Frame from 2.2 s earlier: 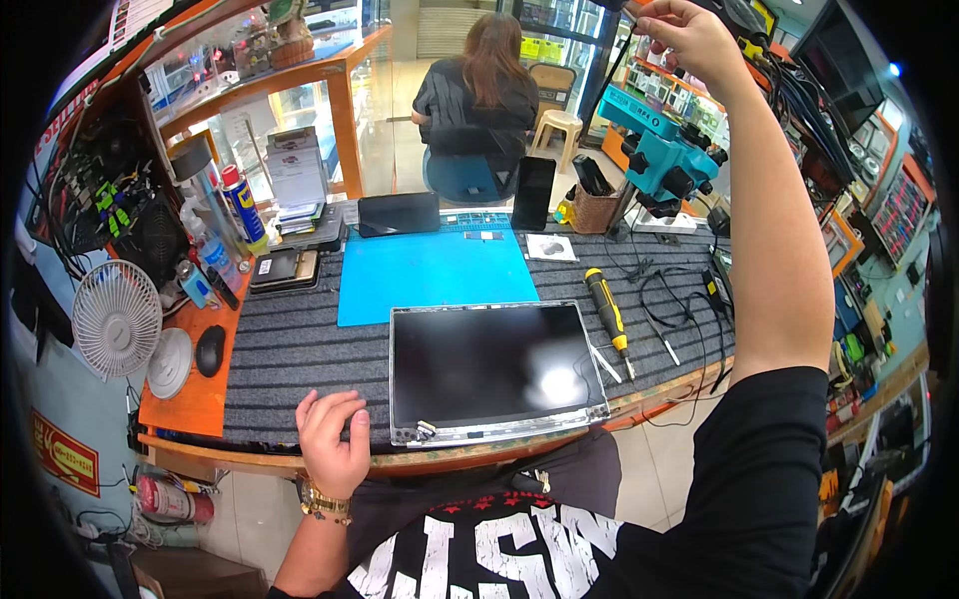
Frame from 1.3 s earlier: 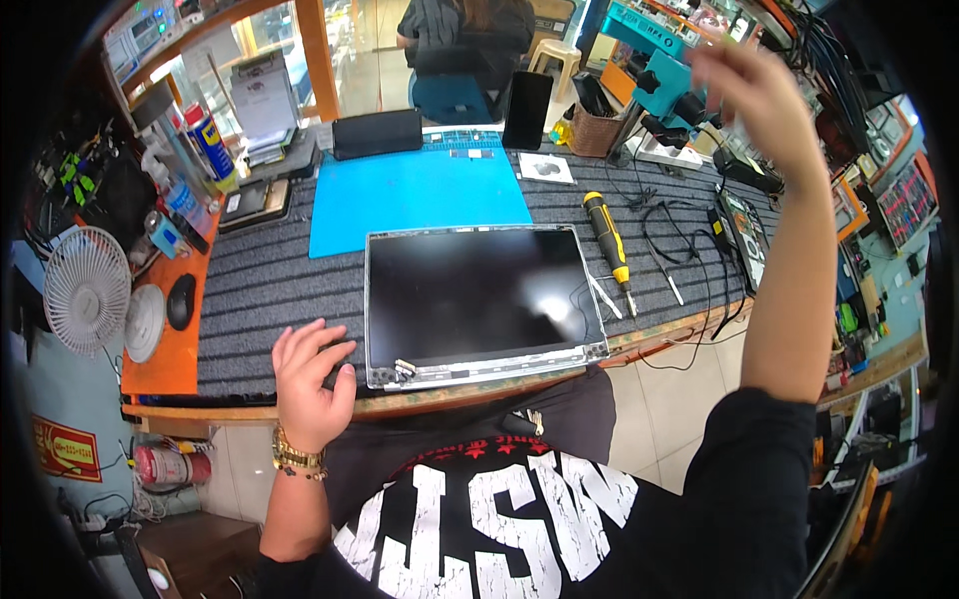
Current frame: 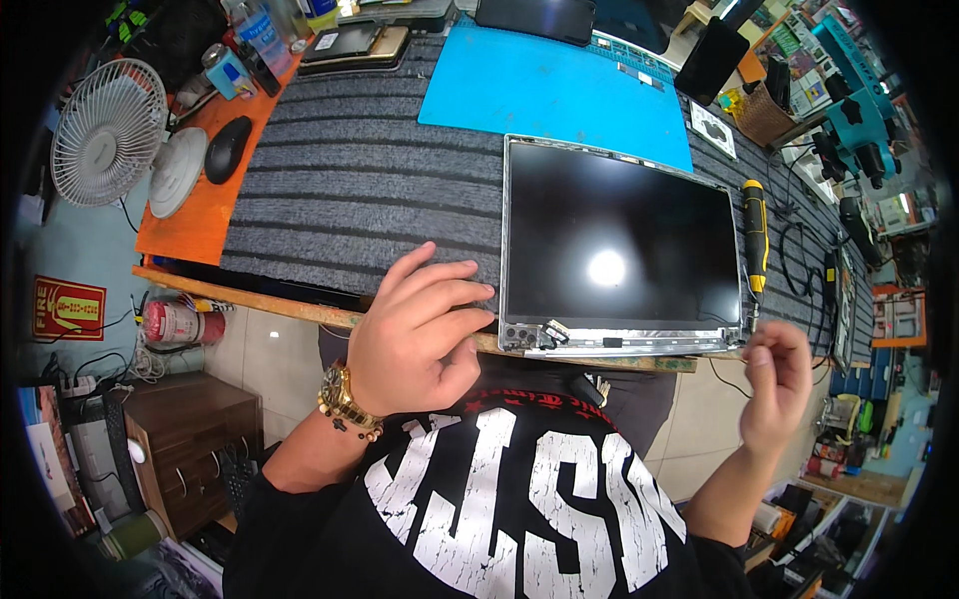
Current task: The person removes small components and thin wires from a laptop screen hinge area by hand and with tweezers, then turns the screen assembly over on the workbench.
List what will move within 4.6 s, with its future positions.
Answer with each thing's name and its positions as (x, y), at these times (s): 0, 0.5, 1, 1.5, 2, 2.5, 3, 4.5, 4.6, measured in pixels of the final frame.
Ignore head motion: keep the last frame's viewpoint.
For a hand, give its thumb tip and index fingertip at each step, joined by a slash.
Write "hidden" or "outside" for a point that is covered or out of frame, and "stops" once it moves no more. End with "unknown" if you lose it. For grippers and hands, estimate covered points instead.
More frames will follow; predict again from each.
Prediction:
metal tweezers: (751, 329) (570, 335) hidden hidden hidden (548, 331) (563, 328) hidden hidden
left hand: (458, 341)/(480, 323) (461, 354)/(478, 335) (463, 352)/(475, 339) (464, 352)/(477, 335) (495, 371)/(482, 341) (494, 367)/(481, 342) (495, 365)/(509, 320) (496, 366)/(519, 313) (496, 365)/(519, 313)
right hand: (757, 348)/(761, 328) (604, 349)/(588, 330) (589, 357)/(567, 335) (574, 365)/(578, 345) (576, 373)/(566, 349) (582, 361)/(578, 340) (601, 345)/(590, 330) (583, 365)/(569, 335) (583, 365)/(569, 334)

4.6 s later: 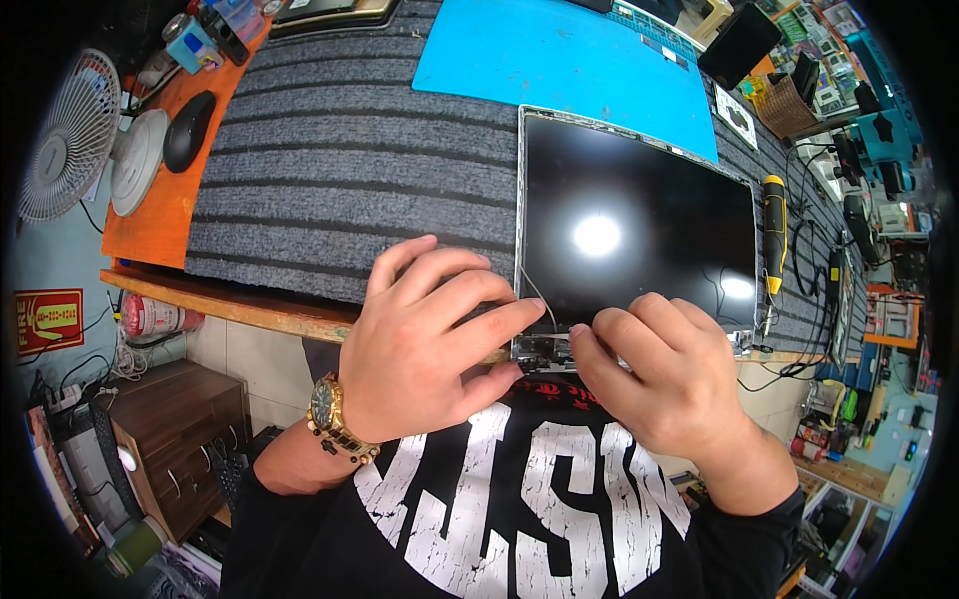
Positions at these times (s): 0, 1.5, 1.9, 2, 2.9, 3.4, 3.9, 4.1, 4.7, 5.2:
right hand: (602, 372)/(590, 341) (596, 360)/(587, 326) (592, 359)/(599, 347) (596, 355)/(597, 343) (595, 358)/(596, 338) (597, 347)/(590, 333) (598, 353)/(597, 340) (597, 356)/(597, 340) (592, 356)/(592, 345) (605, 358)/(604, 339)

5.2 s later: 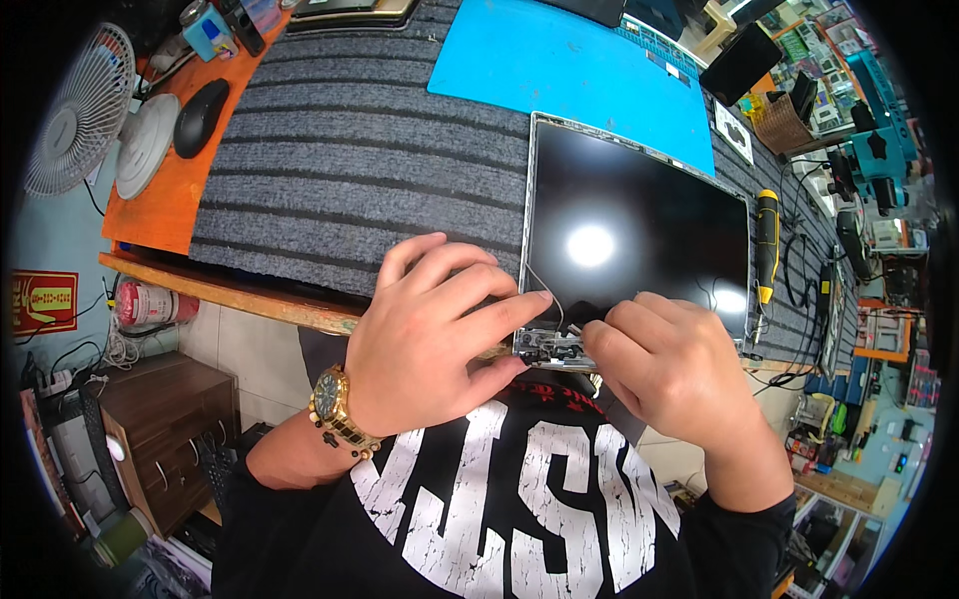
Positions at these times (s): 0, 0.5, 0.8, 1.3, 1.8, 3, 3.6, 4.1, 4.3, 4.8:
right hand: (602, 360)/(602, 341) (601, 364)/(592, 331) (597, 360)/(586, 329) (595, 358)/(587, 327) (589, 360)/(593, 342) (585, 355)/(591, 337) (587, 337)/(595, 337) (599, 339)/(601, 331) (606, 348)/(596, 328) (604, 357)/(597, 327)

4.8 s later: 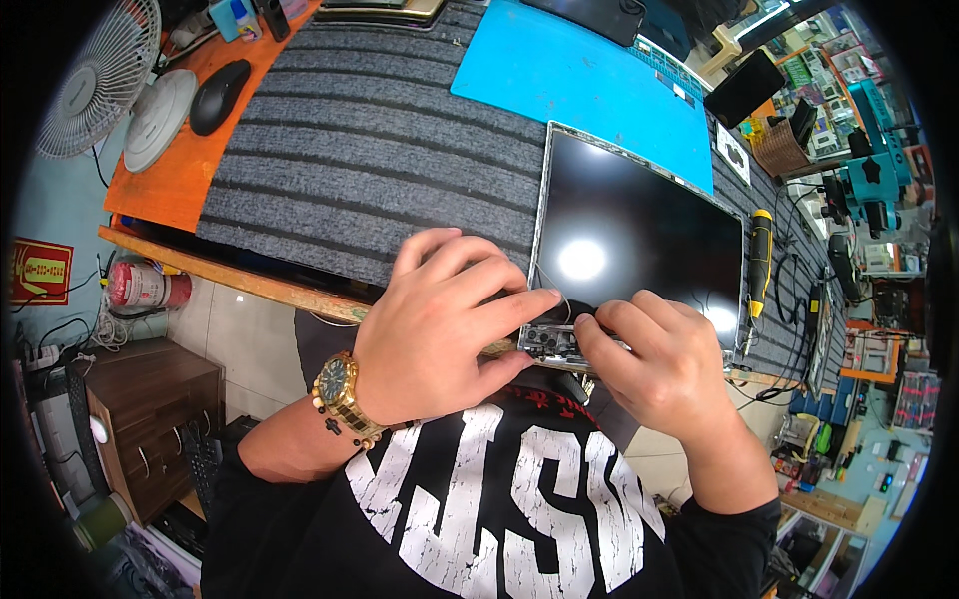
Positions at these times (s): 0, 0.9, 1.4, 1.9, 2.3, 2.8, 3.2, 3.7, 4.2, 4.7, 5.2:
right hand: (602, 359)/(597, 329) (591, 364)/(589, 333) (590, 351)/(598, 343) (585, 354)/(598, 350) (585, 348)/(601, 348) (585, 355)/(595, 345) (586, 359)/(598, 350) (587, 361)/(603, 358) (585, 355)/(603, 354) (584, 358)/(604, 356) (585, 367)/(599, 358)

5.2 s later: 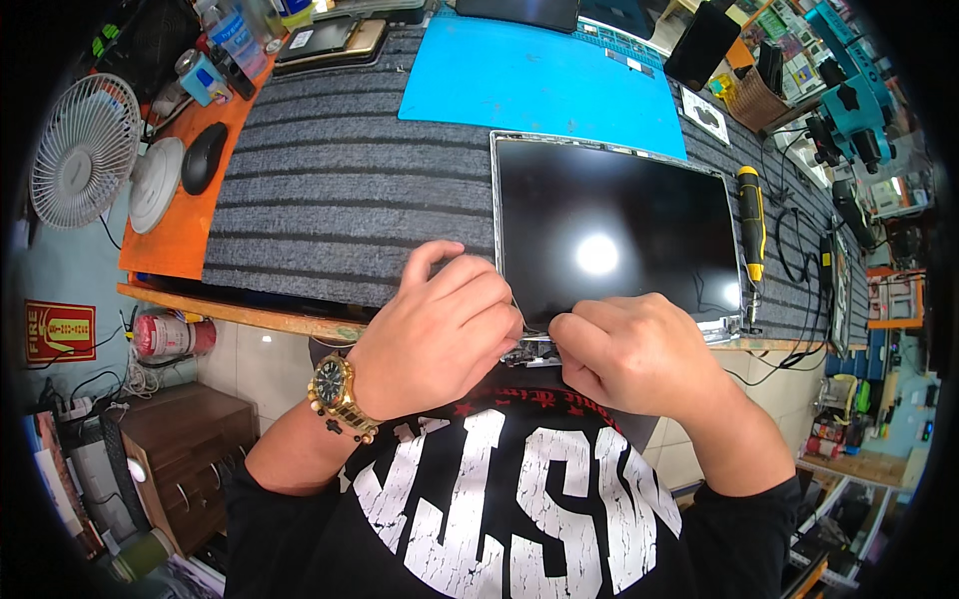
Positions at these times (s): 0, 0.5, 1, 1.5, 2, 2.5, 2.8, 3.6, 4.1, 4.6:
laptop screen assembly: (617, 244) (621, 249) (621, 251) (623, 251) (623, 250) (623, 249) (627, 246) (627, 226) stops
metal tweezers: hidden (545, 328) (548, 326) (547, 322) (548, 321) (542, 315) (543, 312) (540, 285) (538, 275) (541, 268)
left hand: (500, 346)/(505, 335) (496, 341)/(502, 333) (478, 343)/(487, 338) (470, 348)/(477, 346) (472, 350)/(475, 348) (479, 360)/(480, 360) (486, 373)/(485, 373) (486, 380)/(483, 382) (481, 398)/(480, 396) (483, 422)/(484, 427)
right hand: (574, 358)/(584, 347) (538, 370)/(566, 336) (532, 363)/(570, 338) (524, 364)/(564, 331) (528, 361)/(568, 339) (516, 354)/(558, 325) (521, 348)/(564, 333) (518, 325)/(560, 300) (514, 314)/(561, 296) (516, 309)/(565, 291)

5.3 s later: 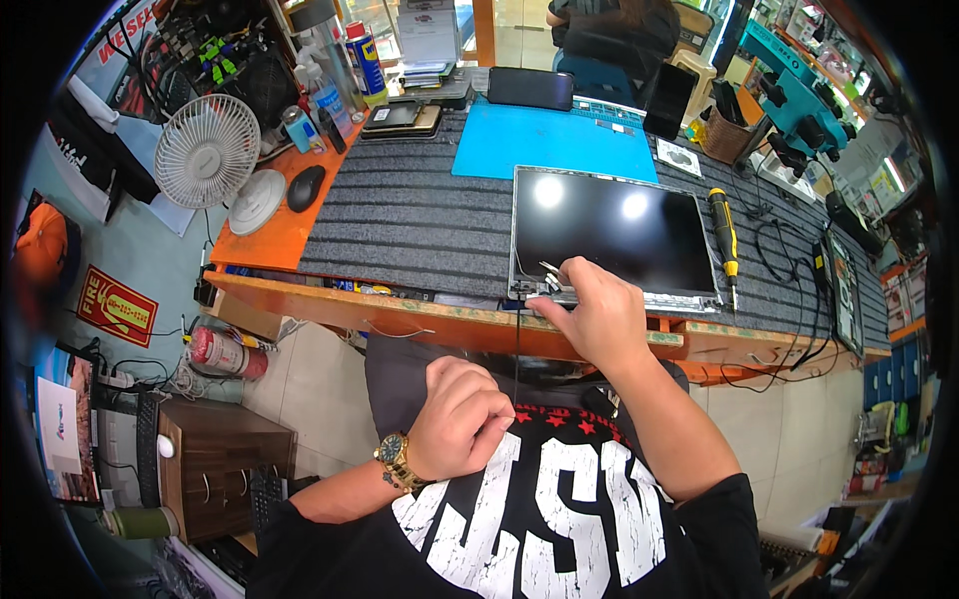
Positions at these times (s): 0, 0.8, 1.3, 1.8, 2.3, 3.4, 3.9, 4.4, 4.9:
laptop screen assembly: (611, 238) (614, 237) (613, 237) (612, 236) (612, 231) (614, 227) (613, 224) (613, 225) (616, 216)
metal tweezers: (551, 268) (552, 265) (552, 264) (550, 260) (548, 253) (552, 240) (552, 237) (554, 233) (572, 221)
thin black adhesive strip: (517, 356) (519, 371) (518, 373) (518, 376) (514, 374) (509, 375) (506, 376) (504, 381) hidden
left hand: (503, 417)/(502, 417) (503, 440)/(505, 439) (503, 449)/(506, 448) (504, 459)/(507, 455) (497, 462)/(501, 460) (490, 477)/(491, 473) (485, 485)/(487, 482) (483, 493)/(482, 491) (467, 491)/(466, 488)
right hand: (533, 305)/(567, 284) (535, 302)/(569, 281) (536, 300)/(567, 277) (535, 296)/(568, 275) (532, 287)/(565, 266) (532, 271)/(564, 253) (530, 266)/(564, 246) (530, 263)/(565, 243) (555, 250)/(578, 236)

